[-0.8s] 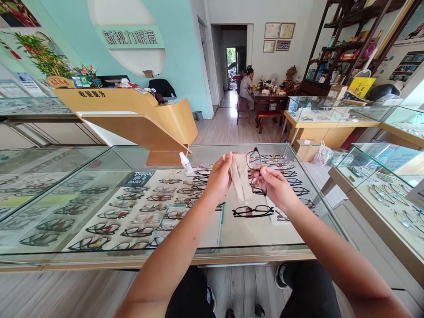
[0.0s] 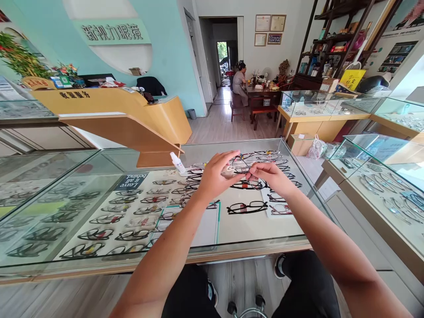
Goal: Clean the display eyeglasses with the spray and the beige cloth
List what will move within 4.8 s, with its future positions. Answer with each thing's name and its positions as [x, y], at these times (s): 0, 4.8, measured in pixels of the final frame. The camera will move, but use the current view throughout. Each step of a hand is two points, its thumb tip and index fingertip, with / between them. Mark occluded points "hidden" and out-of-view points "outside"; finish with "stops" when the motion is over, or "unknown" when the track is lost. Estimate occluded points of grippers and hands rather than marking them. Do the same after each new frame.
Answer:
beige cleaning cloth: [229, 170] [107, 251]
black eyeglasses with blue temples: [246, 164] [147, 211]
left hand: [245, 174]/[241, 153] [144, 217]/[103, 205]

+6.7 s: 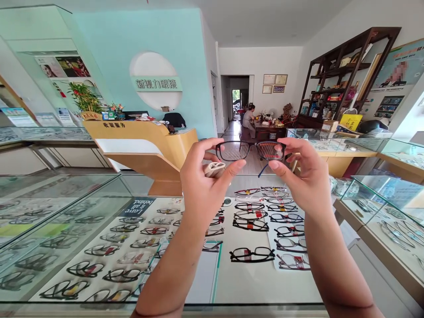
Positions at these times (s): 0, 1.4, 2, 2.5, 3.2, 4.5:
beige cleaning cloth: [214, 169] [221, 164] [221, 166] [218, 171] [215, 165] [221, 172]
left hand: [246, 164]/[224, 143] [245, 156]/[229, 139] [244, 155]/[223, 135] [245, 157]/[214, 136] [239, 152]/[216, 132] [245, 163]/[216, 137]
right hand: [270, 163]/[278, 144] [274, 160]/[284, 135] [268, 163]/[277, 137] [269, 159]/[270, 137] [285, 158]/[278, 140] [291, 149]/[283, 145]

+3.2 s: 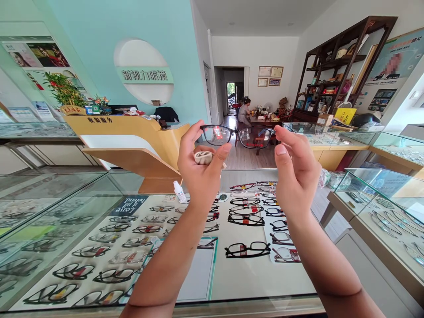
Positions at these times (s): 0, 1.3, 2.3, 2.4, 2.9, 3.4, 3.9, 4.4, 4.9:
beige cleaning cloth: [204, 158] [210, 166] [207, 170] [207, 170] [234, 196] [221, 195] [206, 215] [220, 218] [219, 232]
black eyeglasses with blue temples: [238, 135] [243, 143] [244, 147] [243, 147] [244, 153] [263, 158] [247, 223] [246, 233] [246, 240]
left hand: [231, 144]/[205, 122] [237, 156]/[204, 127] [242, 155]/[204, 132] [242, 155]/[204, 132] [242, 147]/[244, 158] [234, 151]/[238, 160] [210, 194]/[208, 189] [227, 202]/[224, 195] [238, 223]/[237, 208]
right hand: [281, 149]/[273, 129] [288, 139]/[278, 136] [285, 138]/[270, 142] [285, 140]/[269, 144] [247, 165]/[244, 143] [263, 171]/[266, 164] [251, 230]/[253, 223] [247, 237]/[250, 234] [246, 207]/[242, 204]

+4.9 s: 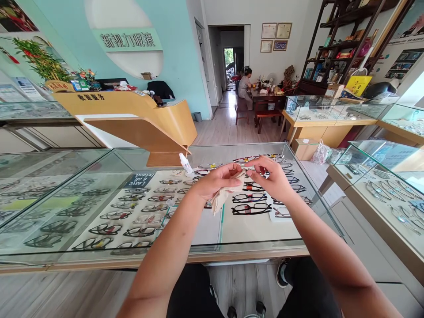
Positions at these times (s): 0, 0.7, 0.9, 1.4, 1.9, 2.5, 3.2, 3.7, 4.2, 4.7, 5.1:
beige cleaning cloth: [225, 192] [249, 179] [249, 172] [256, 170] [255, 178] [243, 193] [235, 177] [242, 190] [250, 183] stops
left hand: [242, 183]/[240, 173] [246, 178]/[242, 178] [237, 173]/[235, 168] [237, 161]/[236, 164] [246, 175]/[244, 175] [248, 175]/[239, 180] [234, 161]/[231, 151] [236, 168]/[236, 168] [240, 172]/[232, 174] [241, 173]/[231, 176] [239, 173]/[230, 177]
right hand: [249, 171]/[245, 168] [258, 159]/[257, 162] [269, 152]/[267, 156] [273, 149]/[270, 153] [267, 157]/[266, 160] [253, 167]/[251, 165] [245, 176]/[252, 174] [251, 175]/[259, 176] [259, 168]/[264, 174] [258, 169]/[267, 174] [260, 167]/[270, 173]

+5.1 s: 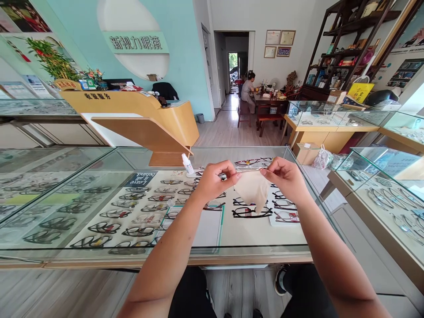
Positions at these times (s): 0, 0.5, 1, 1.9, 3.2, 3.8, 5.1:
beige cleaning cloth: [252, 188] [253, 185] [256, 188] [249, 193] [220, 174] [226, 177] [240, 169]
black round eyeglasses with tag: hidden hidden hidden hidden [250, 187] [254, 165] [254, 166]
left hand: [241, 176]/[232, 180] [243, 177]/[232, 181] [244, 178]/[240, 180] [246, 165]/[251, 170] [223, 158]/[217, 157] [228, 166]/[233, 171] [247, 172]/[247, 177]
right hand: [262, 170]/[271, 177] [263, 171]/[273, 177] [264, 173]/[273, 175] [262, 169]/[267, 171] [253, 188]/[251, 189] [262, 171]/[258, 169] [257, 169]/[254, 173]

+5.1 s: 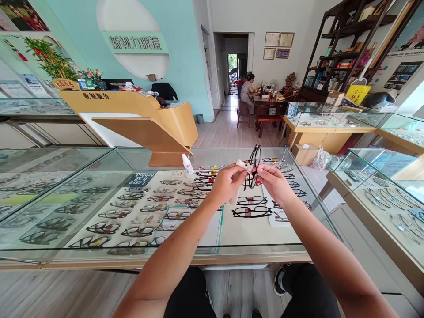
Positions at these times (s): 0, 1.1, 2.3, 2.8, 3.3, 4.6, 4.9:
beige cleaning cloth: [240, 169] [222, 159] [210, 160] [159, 156] [175, 169] [237, 175] [236, 182]
black round eyeglasses with tag: [254, 166] [253, 162] [283, 157] [283, 158] [284, 158] [280, 160] [274, 161]
small white spray bottle: [188, 165] [188, 165] [188, 165] [188, 165] [184, 162] [226, 164] [227, 166]
left hand: [247, 172]/[247, 176] [235, 161]/[230, 155] [200, 147]/[207, 145] [170, 152]/[153, 145] [193, 159]/[189, 157] [227, 158]/[233, 162] [233, 161]/[233, 165]
right hand: [257, 168]/[255, 172] [262, 167]/[263, 171] [290, 157]/[287, 160] [290, 156]/[287, 160] [288, 158]/[285, 162] [285, 159]/[283, 159] [279, 162]/[278, 161]

